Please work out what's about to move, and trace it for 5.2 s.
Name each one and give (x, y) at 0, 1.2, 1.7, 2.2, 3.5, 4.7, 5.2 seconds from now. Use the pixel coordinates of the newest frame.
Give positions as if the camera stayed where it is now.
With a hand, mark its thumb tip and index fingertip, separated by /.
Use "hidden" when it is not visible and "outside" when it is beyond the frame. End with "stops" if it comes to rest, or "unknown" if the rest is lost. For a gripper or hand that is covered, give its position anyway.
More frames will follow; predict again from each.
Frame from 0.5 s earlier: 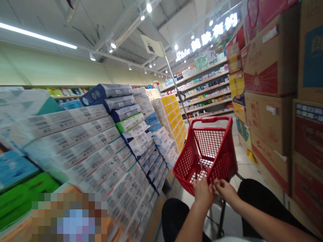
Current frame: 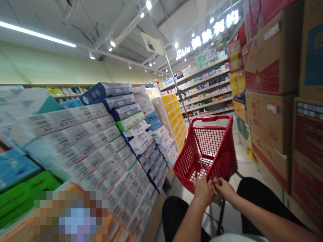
right hand: (214, 183)/(214, 184) (213, 185)/(212, 184) (211, 184)/(212, 186) (210, 188)/(210, 186) (209, 187)/(209, 187) stops

